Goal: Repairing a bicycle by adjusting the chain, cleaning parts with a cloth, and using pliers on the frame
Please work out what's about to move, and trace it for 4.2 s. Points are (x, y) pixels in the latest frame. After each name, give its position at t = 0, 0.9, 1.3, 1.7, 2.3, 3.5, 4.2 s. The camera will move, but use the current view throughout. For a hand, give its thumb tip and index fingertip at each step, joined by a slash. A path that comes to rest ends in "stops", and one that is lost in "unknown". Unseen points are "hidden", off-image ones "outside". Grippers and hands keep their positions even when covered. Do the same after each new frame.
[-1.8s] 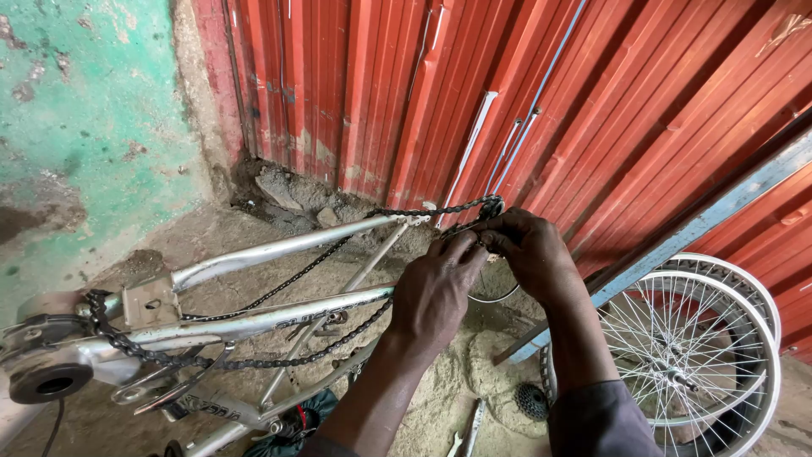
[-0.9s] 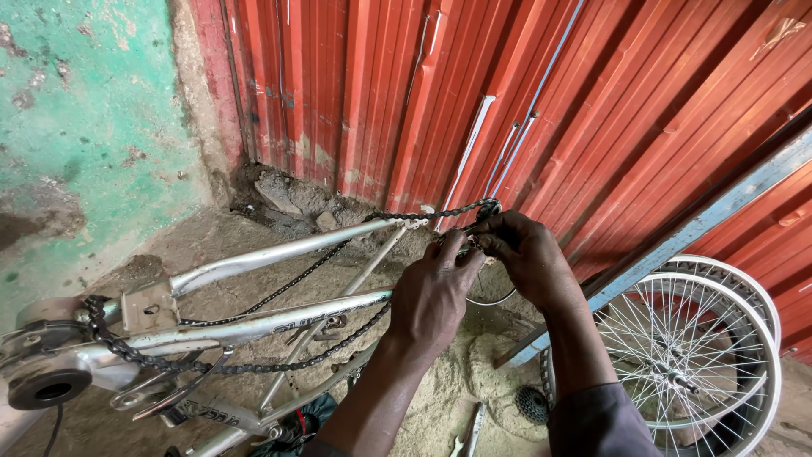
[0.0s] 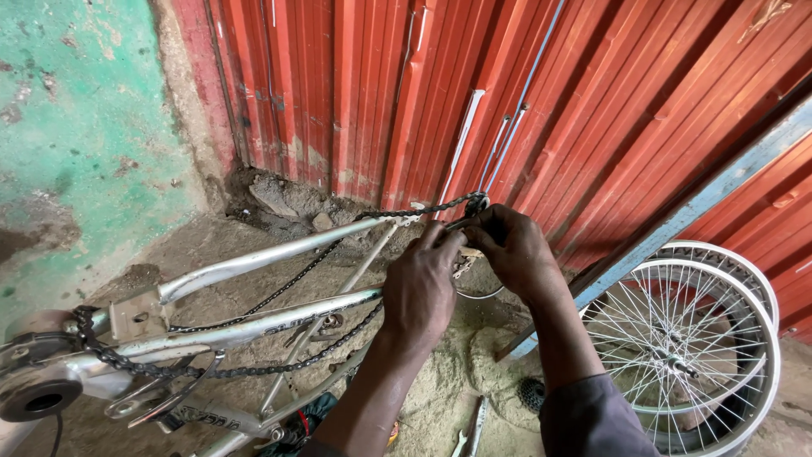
left hand: (437, 261)/(458, 243) (445, 260)/(455, 253) (444, 262)/(449, 254) (443, 262)/(453, 251) (446, 260)/(463, 245) (459, 253)/(446, 237) (459, 257)/(432, 227)
right hand: (462, 236)/(469, 229) (494, 230)/(494, 221) (466, 267)/(466, 249) (458, 257)/(462, 251) (469, 261)/(474, 272) (462, 275)/(463, 283) (464, 282)/(462, 285)

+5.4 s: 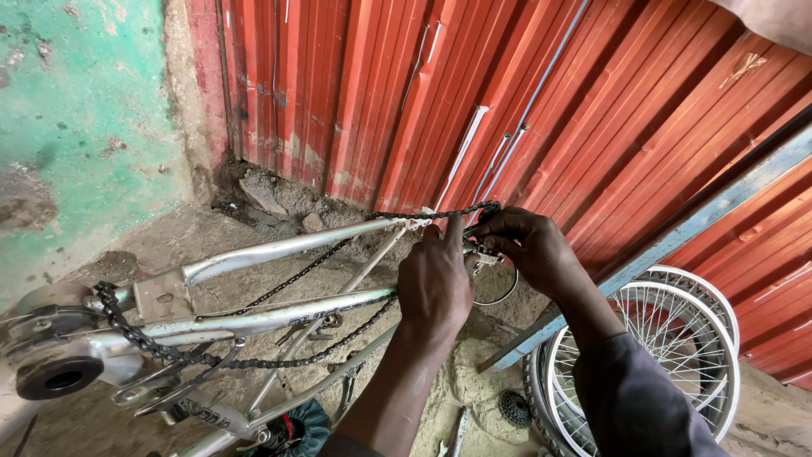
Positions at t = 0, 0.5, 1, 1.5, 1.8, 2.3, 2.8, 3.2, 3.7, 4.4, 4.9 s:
silver rear derailleur: (478, 246) (477, 247) (479, 247) (481, 251) (486, 253) (488, 262) (477, 259) (477, 252) (473, 243) (471, 258) (470, 270)
left hand: (468, 261)/(451, 222) (467, 258)/(460, 240) (473, 259)/(473, 240) (471, 260)/(473, 243) (477, 261)/(477, 245) (470, 254)/(460, 244) (456, 255)/(455, 237) (458, 260)/(460, 239) (451, 257)/(455, 234) (423, 325)/(423, 304) (453, 279)/(450, 254)

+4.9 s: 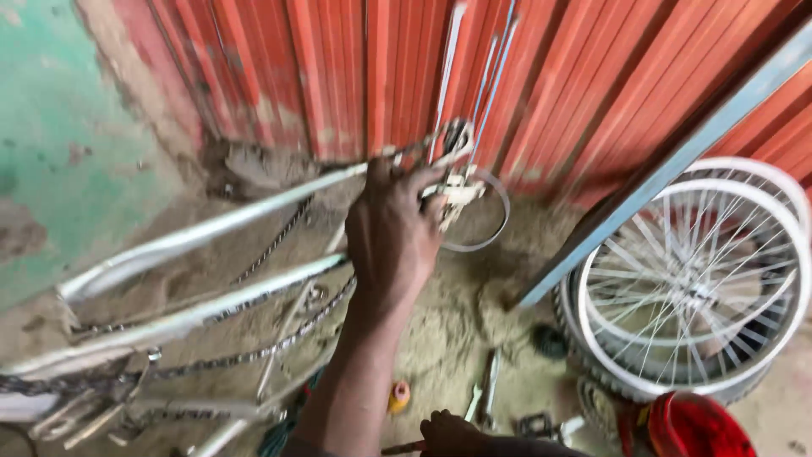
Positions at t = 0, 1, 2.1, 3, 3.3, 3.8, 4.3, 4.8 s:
red-handled pliers: (406, 447) (511, 170) (528, 104) (508, 102) (516, 110) (502, 83) (510, 85) (509, 62)
silver rear derailleur: (457, 188) (459, 158) (470, 163) stops
left hand: (439, 202)/(431, 174) (440, 177)/(439, 153) (449, 178)/(446, 154) (451, 181)/(449, 159) (450, 178)/(448, 155) (452, 177)/(450, 154) (448, 172)/(437, 151) (441, 175)/(439, 153)
right hand: (420, 449)/(434, 432) (517, 195)/(522, 182) (556, 105)/(560, 83) (541, 78)/(550, 58) (562, 119)/(572, 112) (548, 63)/(540, 52) (571, 58)/(537, 47) (547, 23)/(540, 7)

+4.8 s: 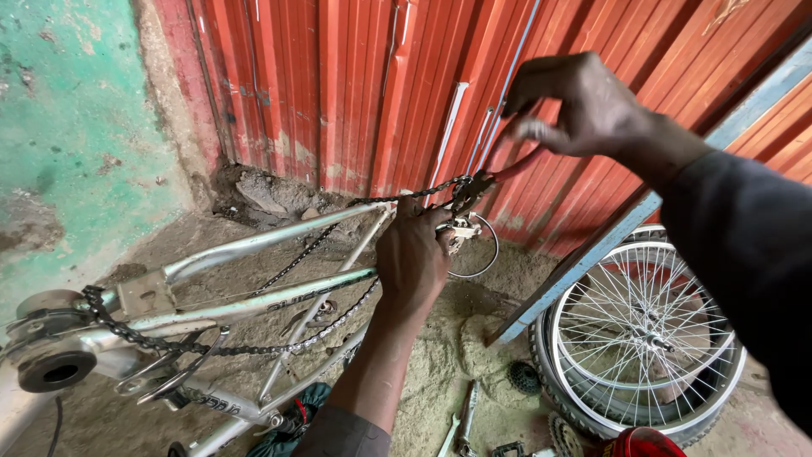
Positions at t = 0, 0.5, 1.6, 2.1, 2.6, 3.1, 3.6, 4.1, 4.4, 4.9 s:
right hand: (522, 137)/(519, 121) (568, 51)/(514, 77) (510, 80)/(516, 68) (504, 84)/(511, 83) (528, 79)/(526, 54) (534, 77)/(504, 65) (556, 52)/(535, 69) (519, 70)/(563, 56) (529, 86)/(534, 89) (528, 88)/(527, 70)

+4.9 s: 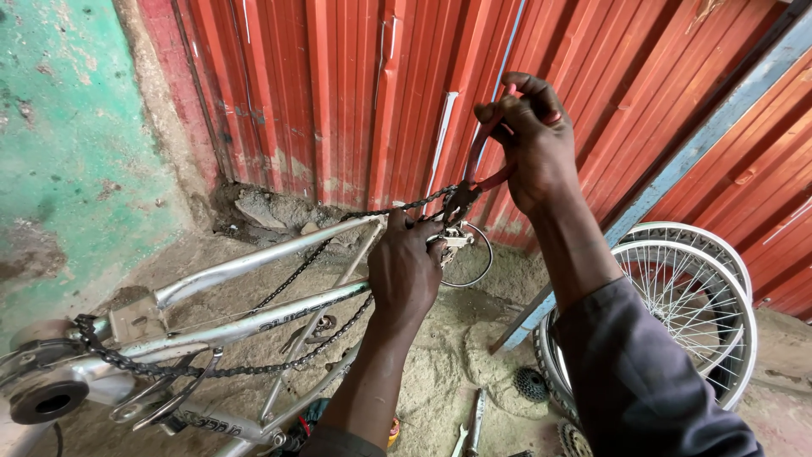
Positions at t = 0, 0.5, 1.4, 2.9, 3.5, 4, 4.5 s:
red-handled pliers: (483, 168) (484, 170) (488, 171) (512, 222) (494, 227) (495, 228) (505, 259)
right hand: (509, 98)/(507, 80) (551, 89)/(503, 97) (505, 108)/(527, 87) (597, 215)/(564, 192) (547, 216)/(502, 199) (542, 228)/(529, 216) (559, 264)/(546, 262)

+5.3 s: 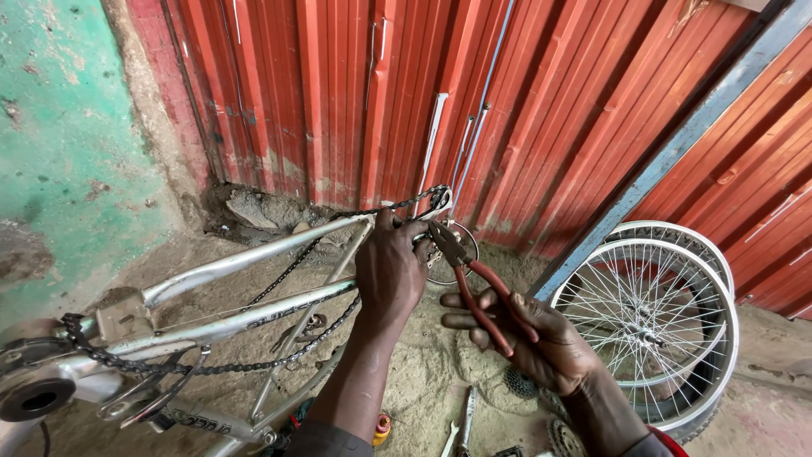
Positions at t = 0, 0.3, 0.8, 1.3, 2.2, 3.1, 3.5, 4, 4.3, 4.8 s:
red-handled pliers: (472, 282) (490, 250) (479, 233) (478, 242) (475, 233) (470, 240) (476, 226) (465, 244) (470, 227) (470, 244)
left hand: (423, 246)/(416, 229) (424, 246)/(423, 230) (424, 248)/(421, 232) (424, 247)/(421, 231) (425, 244)/(408, 231) (428, 242)/(405, 227) (426, 240)/(402, 225) stops
right hand: (511, 304)/(472, 263) (494, 291)/(490, 277) (489, 246)/(477, 231) (495, 261)/(483, 246) (483, 245)/(478, 232) (479, 268)/(482, 254) (497, 242)/(487, 231) (473, 281)/(473, 267) (494, 239)/(481, 227) (484, 286)/(479, 272)

